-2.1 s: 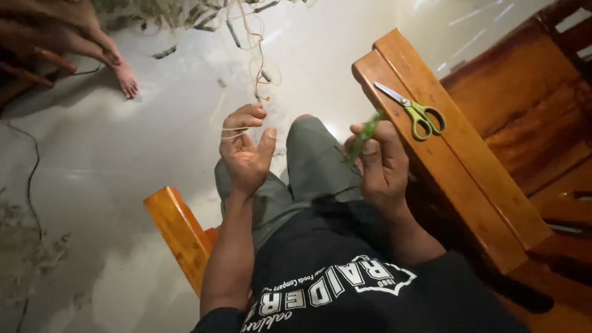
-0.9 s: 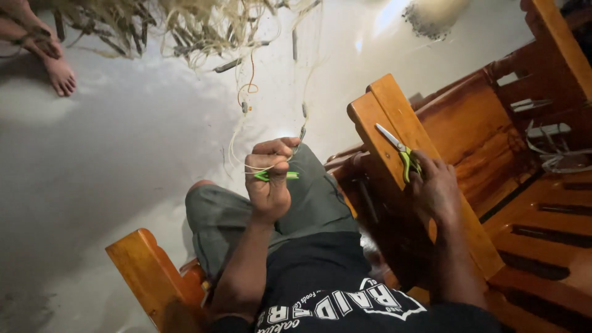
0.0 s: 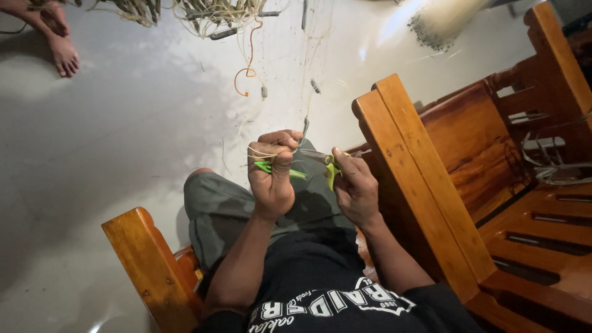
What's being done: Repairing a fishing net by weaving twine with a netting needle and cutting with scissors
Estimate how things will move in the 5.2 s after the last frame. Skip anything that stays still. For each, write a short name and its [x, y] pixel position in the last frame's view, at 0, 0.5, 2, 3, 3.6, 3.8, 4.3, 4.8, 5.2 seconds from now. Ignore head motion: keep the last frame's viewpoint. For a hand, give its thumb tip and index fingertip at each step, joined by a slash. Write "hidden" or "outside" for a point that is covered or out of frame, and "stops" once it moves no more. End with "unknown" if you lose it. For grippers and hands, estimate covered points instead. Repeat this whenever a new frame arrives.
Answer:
green-handled scissors: [327, 162] [325, 161] [327, 159] [327, 159] [388, 135] [396, 142] [434, 170] stops
green plastic netting needle: [279, 170] [284, 172] [289, 174] [287, 175] [260, 170] [260, 163] [316, 167] [361, 161] [397, 145]
fishing net with weighted line: [305, 125] [311, 129] [318, 130] [317, 131] [268, 114] [270, 108] [308, 117] [239, 156] [255, 161]
left hand: [287, 153]/[290, 154] [290, 153]/[293, 154] [295, 155]/[299, 156] [295, 157]/[297, 160] [242, 144]/[242, 145] [243, 136]/[241, 138] [329, 139]/[324, 138] [258, 162]/[246, 160] [307, 192]/[280, 171]
right hand: [336, 171]/[336, 151] [330, 173]/[339, 151] [331, 167]/[339, 148] [328, 168]/[338, 148] [398, 156]/[408, 137] [407, 159]/[407, 146] [327, 191]/[332, 153] [364, 170]/[357, 164] [396, 160]/[388, 145]

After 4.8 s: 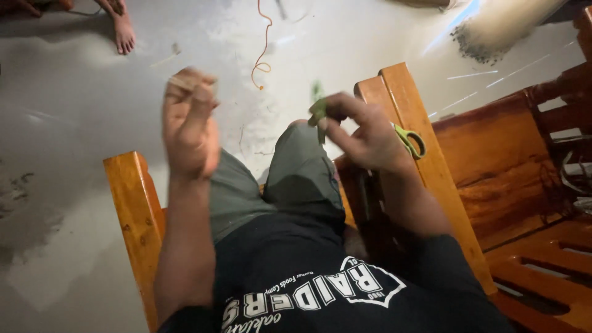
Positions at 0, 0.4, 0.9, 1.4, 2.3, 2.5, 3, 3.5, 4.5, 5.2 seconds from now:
green plastic netting needle: [318, 111] [350, 92] [437, 70] [353, 99] [433, 114] [494, 137] [526, 80] [486, 66] [490, 64] [472, 88]
fishing net with weighted line: [190, 79] [212, 94] [298, 81] [154, 103] [339, 101] [348, 78] [217, 65] [205, 96] [231, 102] [190, 68]
left hand: [207, 88]/[199, 87] [267, 141]/[237, 110] [315, 138]/[298, 91] [182, 128]/[144, 121] [361, 138]/[369, 110] [309, 50]/[350, 44] [105, 42]/[89, 30] [71, 113]/[73, 114] [129, 137]/[136, 100] [17, 88]/outside
right hand: [320, 121]/[315, 115] [347, 108]/[342, 92] [436, 77]/[440, 60] [376, 110]/[367, 87] [398, 114]/[372, 86] [456, 116]/[429, 110] [538, 48]/[516, 57] [475, 25]/[466, 39] [489, 25]/[487, 36] [524, 23]/[510, 29]

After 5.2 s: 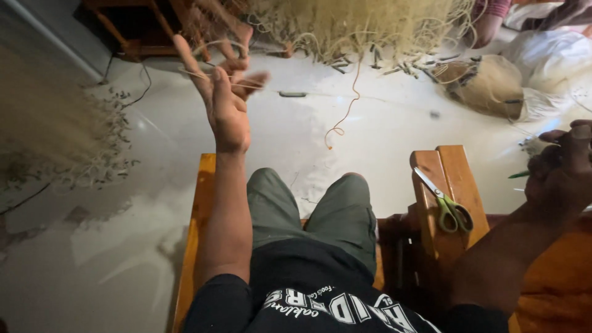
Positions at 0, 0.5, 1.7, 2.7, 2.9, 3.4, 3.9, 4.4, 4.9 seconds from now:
green-handled scissors: [445, 202] [445, 202] [445, 202] [416, 186] [346, 150] [294, 103] [341, 115] [335, 102] [278, 145]
green plastic netting needle: [532, 171] [525, 171] [479, 160] [419, 184] [345, 166] [296, 121] [332, 133] [325, 122] [297, 159]
fishing net with weighted line: [305, 94] [298, 112] [249, 97] [212, 99] [231, 108] [260, 115] [285, 121] [241, 83] [231, 75]
left hand: [218, 75]/[179, 43] [232, 102]/[166, 68] [215, 104]/[218, 83] [176, 102]/[157, 84] [198, 112]/[180, 90] [228, 118]/[213, 94] [236, 90]/[274, 77] [211, 76]/[223, 78] [230, 92]/[208, 92]
right hand: [584, 124]/[572, 128] [548, 167]/[539, 136] [462, 164]/[467, 161] [411, 202]/[428, 188] [338, 167]/[361, 136] [276, 110]/[292, 97] [310, 115]/[334, 105] [300, 122]/[321, 100] [276, 174]/[266, 143]

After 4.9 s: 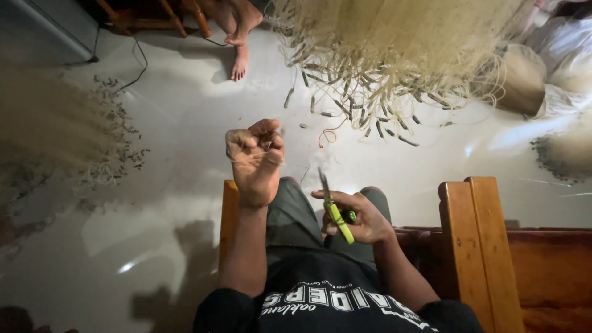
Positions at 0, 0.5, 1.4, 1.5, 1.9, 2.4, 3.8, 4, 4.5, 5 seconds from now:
green-handled scissors: [332, 209] [325, 204] [322, 197] [322, 197] [326, 197] [331, 196] [341, 150] [342, 151] [388, 173] [487, 227]
green plastic netting needle: [348, 217] [352, 214] [350, 208] [351, 208] [354, 208] [356, 205] [347, 161] [348, 162] [393, 175] [503, 234]
fishing net with weighted line: [280, 130] [289, 141] [290, 148] [290, 147] [294, 149] [297, 150] [303, 140] [304, 141] [290, 148] [225, 128]
left hand: [280, 149]/[254, 148] [282, 150]/[263, 166] [282, 153]/[264, 170] [282, 153]/[265, 170] [287, 155]/[270, 172] [290, 154]/[274, 172] [299, 162]/[285, 163] [300, 163]/[286, 165] [252, 149]/[241, 149] [182, 133]/[170, 128]
right hand: [325, 232]/[313, 197] [324, 235]/[305, 200] [324, 225]/[306, 192] [324, 224]/[307, 193] [326, 221]/[309, 188] [325, 216]/[312, 182] [350, 158]/[347, 133] [350, 156]/[349, 133] [379, 170]/[390, 147] [492, 246]/[501, 241]

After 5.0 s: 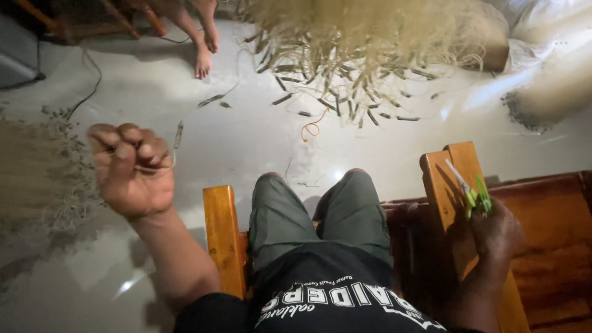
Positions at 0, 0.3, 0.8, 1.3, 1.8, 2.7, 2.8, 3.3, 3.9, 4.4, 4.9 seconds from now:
green-handled scissors: [466, 191] [465, 202] [472, 207] stops
green plastic netting needle: [482, 194] [479, 205] [565, 189] [548, 135] [481, 120] [262, 72] [366, 66] [554, 141] [573, 226] outside [383, 179]
fishing net with weighted line: [179, 135] [187, 136] [207, 154] [270, 157] [267, 154] [295, 139] [295, 137] [267, 129] [259, 127] [267, 132] [275, 133]
left hand: [129, 148]/[114, 145] [128, 148]/[114, 141] [168, 160]/[151, 154] [234, 186]/[217, 176] [235, 196]/[230, 172] [311, 159]/[281, 156] [297, 159]/[273, 151] [265, 152]/[239, 149] [260, 150]/[234, 146] [261, 150]/[235, 147] [293, 164]/[269, 161]
right hand: [474, 207]/[481, 200] [474, 220]/[480, 212] [533, 216]/[545, 200] [554, 160]/[554, 158] outside [287, 114]/[265, 90] [368, 89]/[334, 68] [575, 188]/outside outside outside [355, 187]/[366, 174]

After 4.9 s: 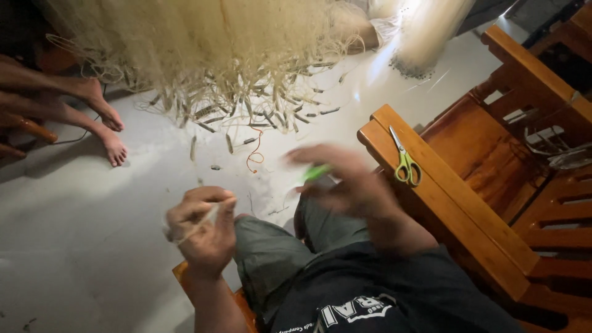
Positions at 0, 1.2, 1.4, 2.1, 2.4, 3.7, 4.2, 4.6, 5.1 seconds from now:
green plastic netting needle: [317, 172] [247, 194] [248, 214] [275, 186] [286, 178] [281, 187] [294, 170] [281, 183] [249, 182]
left hand: [233, 201]/[207, 210] [223, 201]/[196, 207] [234, 197]/[205, 204] [227, 191]/[203, 199] [226, 193]/[203, 200] [248, 205]/[211, 204] [219, 196]/[191, 208] [216, 192]/[190, 206] [196, 197]/[182, 205]
right hand: [298, 192]/[300, 176] [250, 198]/[233, 173] [242, 198]/[233, 190] [243, 184]/[242, 179] [250, 176]/[250, 173] [245, 188]/[246, 183] [256, 171]/[255, 170] [265, 192]/[239, 171] [212, 187]/[209, 183]

